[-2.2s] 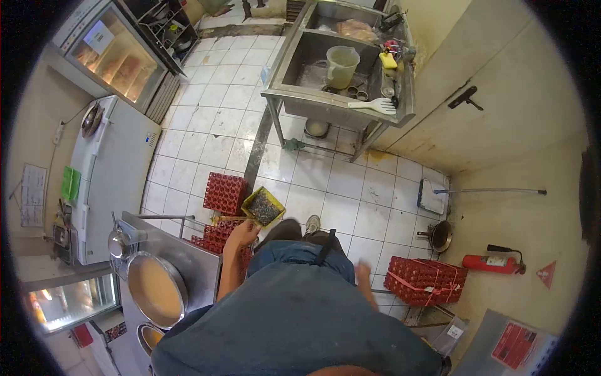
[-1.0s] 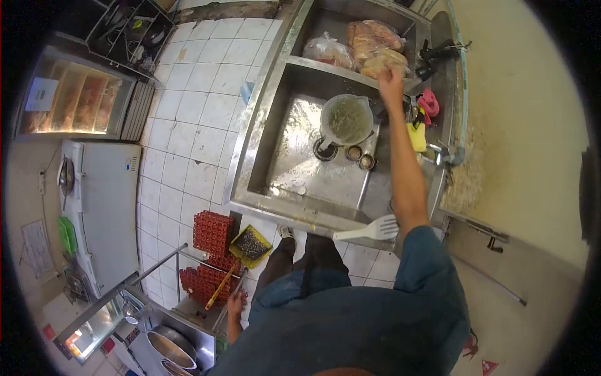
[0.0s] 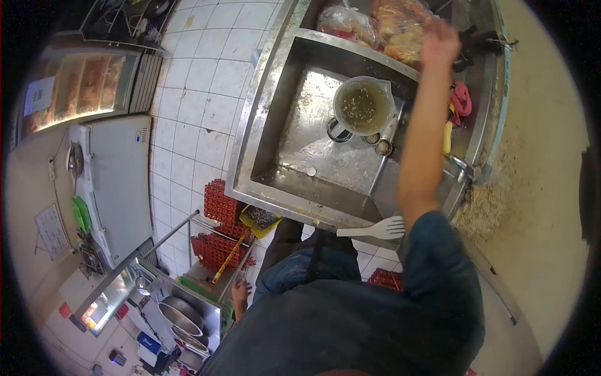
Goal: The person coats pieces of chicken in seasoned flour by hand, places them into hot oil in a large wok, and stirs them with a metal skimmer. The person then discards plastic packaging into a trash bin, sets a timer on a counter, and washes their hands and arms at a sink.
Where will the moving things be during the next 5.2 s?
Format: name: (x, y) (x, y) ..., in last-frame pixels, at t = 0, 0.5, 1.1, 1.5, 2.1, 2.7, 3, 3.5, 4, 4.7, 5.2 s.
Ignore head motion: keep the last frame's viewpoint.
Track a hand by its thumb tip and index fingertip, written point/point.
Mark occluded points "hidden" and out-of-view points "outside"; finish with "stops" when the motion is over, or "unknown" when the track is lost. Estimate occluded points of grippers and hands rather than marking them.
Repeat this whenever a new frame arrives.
clear plastic measuring jug: (362, 106) (362, 106) (362, 106) (362, 103) (347, 102) (324, 87) stops
left hand: (243, 278)/(243, 278) (210, 238)/(200, 234) (319, 170)/(313, 163) (345, 116)/(342, 126) (325, 109)/(321, 116) (301, 98)/(299, 102) (305, 101)/(299, 105) (436, 145)/(437, 136) (444, 146)/(447, 143) (438, 163)/(450, 166) (449, 141)/(445, 136)
right hand: (450, 31)/(445, 27) (437, 192)/(455, 196) (435, 184)/(444, 181) (395, 218)/(401, 212) (410, 214)/(415, 209) (414, 214)/(420, 209) (447, 193)/(451, 187) (450, 174)/(461, 175) (463, 142)/(456, 130) (466, 127)/(463, 110) (454, 144)/(444, 127)

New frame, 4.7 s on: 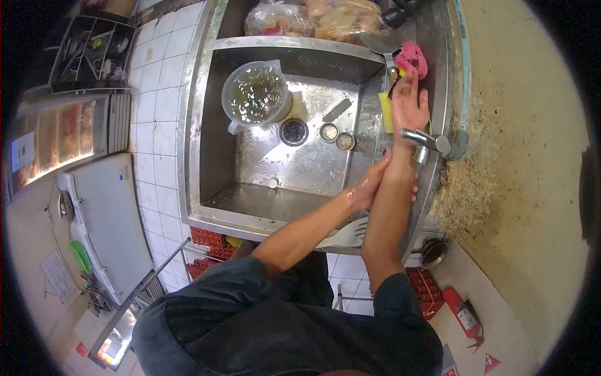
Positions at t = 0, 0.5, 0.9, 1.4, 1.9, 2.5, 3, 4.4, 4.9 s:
left hand: (392, 144)/(410, 145) (402, 114)/(400, 110) (410, 135)/(416, 117) (412, 134)/(409, 116) (418, 124)/(416, 124) (421, 87)/(419, 96) (402, 144)/(397, 125) (427, 115)/(418, 121) (438, 83)/(438, 95)
right hand: (421, 90)/(410, 69) (410, 116)/(392, 98) (428, 120)/(402, 93) (429, 118)/(414, 93) (417, 141)/(410, 124) (379, 163)/(359, 143) (430, 110)/(407, 90) (416, 144)/(409, 135) (376, 162)/(371, 159)

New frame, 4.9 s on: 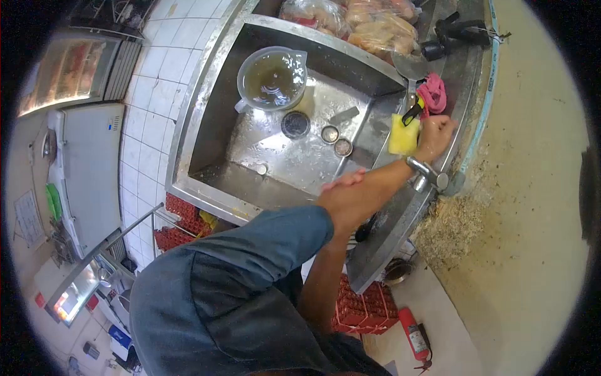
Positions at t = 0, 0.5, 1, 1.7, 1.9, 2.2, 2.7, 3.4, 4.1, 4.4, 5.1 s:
left hand: (453, 123)/(449, 133) (430, 150)/(430, 132) (379, 202)/(387, 201) (413, 145)/(412, 129) (420, 145)/(416, 143) (418, 160)/(412, 158) (445, 128)/(438, 131) (402, 160)/(404, 153) (357, 159)/(357, 155) (393, 165)/(390, 161) (412, 164)/(414, 161)
right hand: (380, 180)/(377, 177) (437, 140)/(434, 134) (438, 116)/(436, 110) (421, 153)/(414, 132) (416, 155)/(413, 134) (411, 165)/(411, 152) (385, 200)/(370, 169) (411, 154)/(412, 139) (407, 187)/(403, 182) (409, 173)/(406, 175) (419, 165)/(414, 152)

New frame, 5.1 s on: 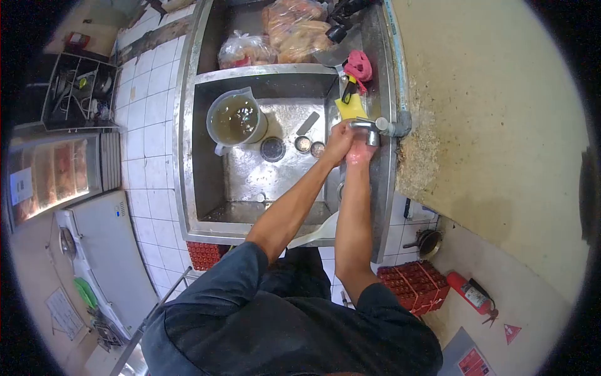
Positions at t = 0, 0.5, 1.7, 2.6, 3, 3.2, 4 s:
left hand: (361, 129)/(363, 125) (358, 133)/(357, 122) (352, 126)/(356, 124) (366, 137)/(366, 122) (366, 131)/(367, 126) (368, 128)/(372, 128) (255, 186)/(261, 177)

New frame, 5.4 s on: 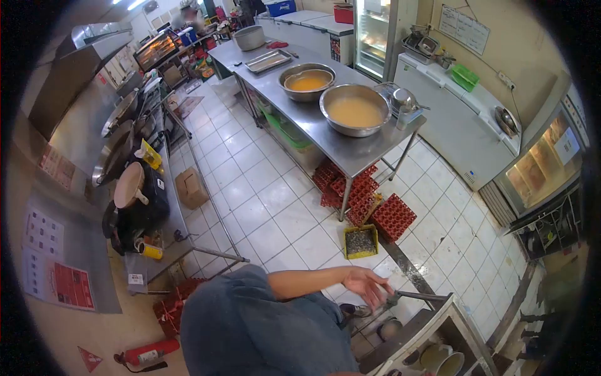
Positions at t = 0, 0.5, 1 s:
left hand: (377, 291)/(376, 295) (294, 259)/(285, 253) (329, 273)/(326, 274)
right hand: (421, 355)/(429, 351) (387, 301)/(399, 290) (434, 335)/(438, 333)

